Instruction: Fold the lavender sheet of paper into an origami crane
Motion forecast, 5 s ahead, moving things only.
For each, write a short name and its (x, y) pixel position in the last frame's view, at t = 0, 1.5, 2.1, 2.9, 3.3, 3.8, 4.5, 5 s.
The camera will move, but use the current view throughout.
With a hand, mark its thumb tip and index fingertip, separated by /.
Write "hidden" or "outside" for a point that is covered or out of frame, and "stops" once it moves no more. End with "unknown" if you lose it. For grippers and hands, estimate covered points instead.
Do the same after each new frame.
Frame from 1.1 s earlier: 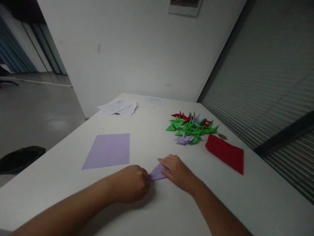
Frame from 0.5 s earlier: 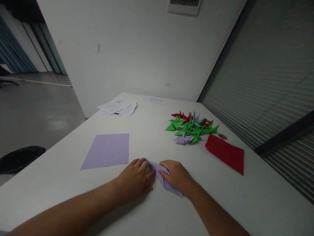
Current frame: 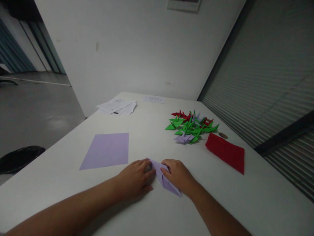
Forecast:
partly folded lavender origami paper: (163, 176) (162, 178) (162, 179) (161, 181) stops
left hand: (151, 190)/(156, 172) (148, 182)/(154, 167) (149, 181)/(154, 166) (150, 181)/(155, 166) (149, 181)/(155, 167) (149, 182)/(154, 168) stops
right hand: (162, 169)/(160, 168) (162, 171)/(157, 170) (161, 172)/(155, 170) (162, 174)/(156, 171) (163, 174)/(157, 171) (163, 174)/(158, 175) (162, 175)/(155, 172) (161, 175)/(155, 173)

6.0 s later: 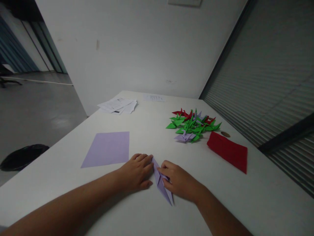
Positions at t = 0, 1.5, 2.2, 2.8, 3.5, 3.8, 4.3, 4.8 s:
left hand: (151, 184)/(154, 166) (151, 188)/(156, 172) (151, 188)/(156, 172) (151, 191)/(161, 173) (151, 193)/(161, 174) (151, 194)/(160, 173) (150, 196)/(161, 176) (152, 201)/(160, 177)
right hand: (164, 179)/(157, 176) (163, 175)/(160, 176) (169, 182)/(160, 175) (170, 185)/(160, 175) (175, 192)/(164, 182) (177, 193)/(165, 181) (180, 196)/(167, 183) (182, 182)/(171, 177)

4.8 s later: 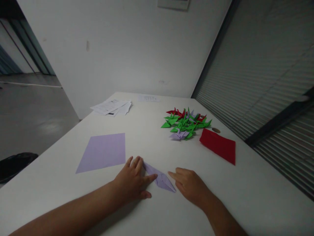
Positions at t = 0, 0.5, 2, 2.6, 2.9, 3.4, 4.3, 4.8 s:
partly folded lavender origami paper: (160, 178) (158, 171) (157, 166) (156, 166) (155, 166) (156, 165) stops
left hand: (151, 199)/(157, 175) (155, 201)/(157, 172) (146, 199)/(157, 186) (145, 199)/(156, 188) (145, 199)/(155, 190) (145, 201)/(153, 192) (145, 198)/(157, 188) (145, 201)/(155, 192)
right hand: (178, 178)/(168, 174) (164, 184)/(156, 174) (157, 177)/(150, 163) (156, 175)/(149, 160) (157, 168)/(150, 157) (157, 165)/(154, 151) (157, 176)/(149, 163) (157, 169)/(150, 159)

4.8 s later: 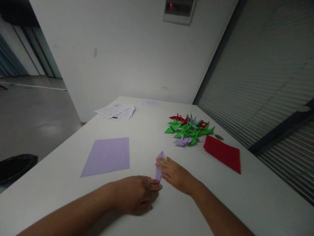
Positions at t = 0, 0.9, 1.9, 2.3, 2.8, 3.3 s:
left hand: (151, 210)/(161, 200) (157, 183)/(159, 175) (155, 181)/(161, 174) (152, 189)/(160, 174) (152, 197)/(161, 179) (157, 196)/(165, 178)
right hand: (162, 176)/(155, 165) (165, 171)/(157, 161) (167, 170)/(160, 169) (167, 172)/(160, 170) (165, 175)/(159, 167) (163, 174)/(159, 165)

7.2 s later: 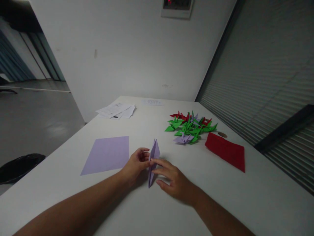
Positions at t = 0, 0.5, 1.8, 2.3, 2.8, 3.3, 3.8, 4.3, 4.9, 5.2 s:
partly folded lavender origami paper: (154, 161) (153, 160) (154, 161) (155, 160) (153, 159) (153, 161) (154, 162) (153, 167) stops
left hand: (154, 162)/(149, 151) (154, 161)/(149, 153) (154, 161)/(151, 161) (156, 161)/(151, 161) (153, 161)/(150, 160) (154, 161)/(150, 162) (155, 162)/(149, 162) (155, 164)/(145, 160) (156, 164)/(145, 158) (155, 163)/(143, 158)
right hand: (158, 181)/(150, 174) (159, 181)/(152, 178) (154, 161)/(153, 161) (155, 160)/(154, 161) (153, 161)/(152, 162) (153, 161)/(153, 159) (153, 161)/(156, 161) (153, 164)/(161, 159) (151, 165)/(159, 159) (151, 165)/(158, 158)

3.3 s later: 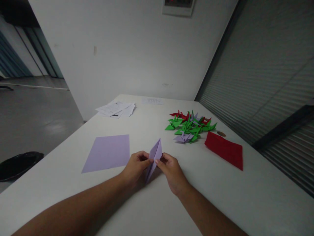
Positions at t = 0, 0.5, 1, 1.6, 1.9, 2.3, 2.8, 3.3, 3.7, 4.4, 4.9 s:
partly folded lavender origami paper: (154, 159) (155, 161) (154, 165) (154, 168) (154, 167) (151, 175) (151, 176) (155, 168) stops
left hand: (155, 160)/(151, 160) (156, 161)/(150, 161) (156, 163)/(147, 159) (157, 163)/(146, 157) (157, 161)/(144, 156) (157, 162)/(145, 155) (153, 154)/(142, 152) (156, 164)/(147, 156) (157, 164)/(146, 157) (156, 163)/(146, 157) (157, 163)/(148, 159)
right hand: (155, 159)/(154, 158) (154, 160)/(157, 160) (154, 163)/(162, 158) (153, 164)/(160, 157) (152, 164)/(159, 157) (151, 174)/(154, 162) (150, 175)/(153, 162) (156, 166)/(160, 156) (155, 165)/(160, 156) (157, 159)/(159, 159) (155, 161)/(158, 160)

